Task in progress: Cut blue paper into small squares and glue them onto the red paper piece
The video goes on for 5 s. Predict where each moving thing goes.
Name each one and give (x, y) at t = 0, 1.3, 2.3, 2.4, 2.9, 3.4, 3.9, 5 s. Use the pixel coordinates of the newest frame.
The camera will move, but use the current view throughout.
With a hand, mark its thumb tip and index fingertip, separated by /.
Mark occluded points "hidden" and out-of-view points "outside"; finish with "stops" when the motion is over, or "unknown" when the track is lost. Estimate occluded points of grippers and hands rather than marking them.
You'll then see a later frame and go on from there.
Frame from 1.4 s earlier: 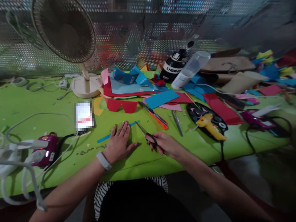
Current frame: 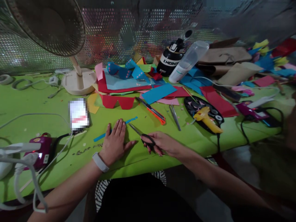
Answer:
long blue paper strip: (105, 135) (105, 137) (105, 137) (105, 136) (105, 137) (105, 137) hidden (105, 141)
right hand: (139, 137)/(144, 146) (136, 135)/(143, 142) (137, 135)/(144, 141) (138, 135)/(144, 142) (137, 135)/(144, 141) (135, 136)/(144, 142) (135, 136)/(143, 142) (133, 137)/(142, 143)

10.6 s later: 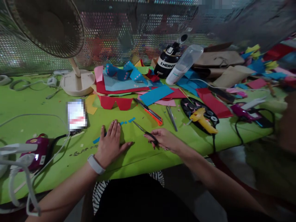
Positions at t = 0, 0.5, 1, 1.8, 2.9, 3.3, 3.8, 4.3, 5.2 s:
black-handled scissors: (147, 133) (146, 132) (144, 136) (161, 119) (166, 115) stops
long blue paper strip: (100, 138) (100, 138) (100, 137) (93, 140) (111, 135) stops
red paper glasses: (116, 102) (116, 102) (116, 102) (116, 102) (114, 103) (114, 113) (122, 108) (119, 90) (125, 106)
yellow hot glue gun: (202, 120) (202, 120) (202, 120) (202, 120) (202, 120) (199, 115) (198, 116) (218, 112) (147, 112)
left hand: (132, 142)/(121, 124) (132, 142)/(120, 124) (132, 141)/(120, 122) (123, 130)/(113, 115) (104, 96)/(103, 97) (98, 105)/(106, 96) (104, 101)/(105, 99) (110, 100)/(107, 101) (112, 111)/(111, 103)
right hand: (143, 135)/(149, 142) (142, 137)/(149, 142) (139, 140)/(146, 144) (159, 122)/(162, 124) (210, 117)/(205, 114) (197, 122)/(201, 115) (195, 120)/(201, 115) (209, 115)/(217, 115) (142, 121)/(141, 118)

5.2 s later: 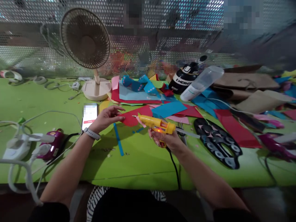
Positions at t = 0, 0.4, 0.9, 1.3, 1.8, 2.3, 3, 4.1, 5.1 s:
red paper glasses: (136, 115) (141, 118) (140, 121) (142, 120) (140, 120) (139, 120) (138, 120) (139, 118) (136, 108)
yellow hot glue gun: (158, 125) (156, 126) (154, 128) (154, 128) (154, 128) (154, 128) (154, 128) (171, 137) (223, 140)
left hand: (124, 119)/(124, 111) (124, 122)/(126, 113) (125, 123)/(128, 113) (125, 123)/(128, 114) (125, 123)/(127, 113) (125, 124)/(128, 113) (125, 124)/(128, 114) (123, 121)/(125, 110) (121, 114)/(119, 103)
right hand: (151, 134)/(150, 130) (149, 133)/(151, 137) (147, 135)/(150, 137) (146, 134)/(149, 136) (146, 135)/(149, 136) (146, 135)/(149, 137) (145, 137)/(150, 138) (162, 144)/(169, 136) (189, 137)/(191, 136)

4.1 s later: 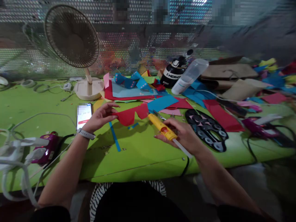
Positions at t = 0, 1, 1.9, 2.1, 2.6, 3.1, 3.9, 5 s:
red paper glasses: (133, 114) (129, 104) (128, 108) (128, 109) stops
yellow hot glue gun: (163, 128) (210, 128) stops
metal tweezers: (176, 129) (176, 129) (163, 125) (149, 129) (161, 115) (156, 120) (155, 119) (152, 120)
left hand: (117, 117)/(118, 107) (114, 111)/(112, 101) (114, 112)/(114, 104) (116, 114)/(114, 105) (116, 113)/(115, 104) stops
right hand: (155, 136)/(161, 128) (181, 127)/(183, 126) (163, 123)/(163, 124) (145, 127)/(148, 130) (150, 114)/(151, 118) (145, 120)/(144, 120) stops

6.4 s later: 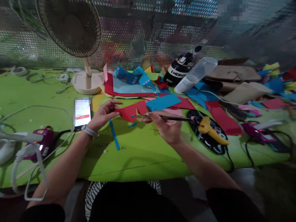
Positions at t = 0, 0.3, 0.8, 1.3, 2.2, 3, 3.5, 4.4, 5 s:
red paper glasses: (134, 110) (135, 113) (136, 116) (136, 118) (136, 117) (136, 119) (137, 122) (134, 125) (134, 126)
metal tweezers: (162, 117) (156, 115) (159, 114) (158, 116) (160, 113) (157, 111) (158, 111) (148, 121) (146, 122)
left hand: (121, 114)/(122, 104) (122, 115)/(124, 105) (125, 117)/(126, 108) (125, 118)/(127, 109) (124, 117)/(126, 108) (125, 118)/(127, 109) (126, 120)/(128, 111) (125, 123)/(125, 116) (128, 124)/(128, 113)
right hand: (149, 115)/(146, 116) (142, 113)/(140, 115) (144, 113)/(143, 114) (143, 115)/(142, 115) (147, 110)/(144, 113) (148, 106)/(145, 110) (148, 107)/(145, 111) (136, 122)/(132, 117) (137, 122)/(132, 119)

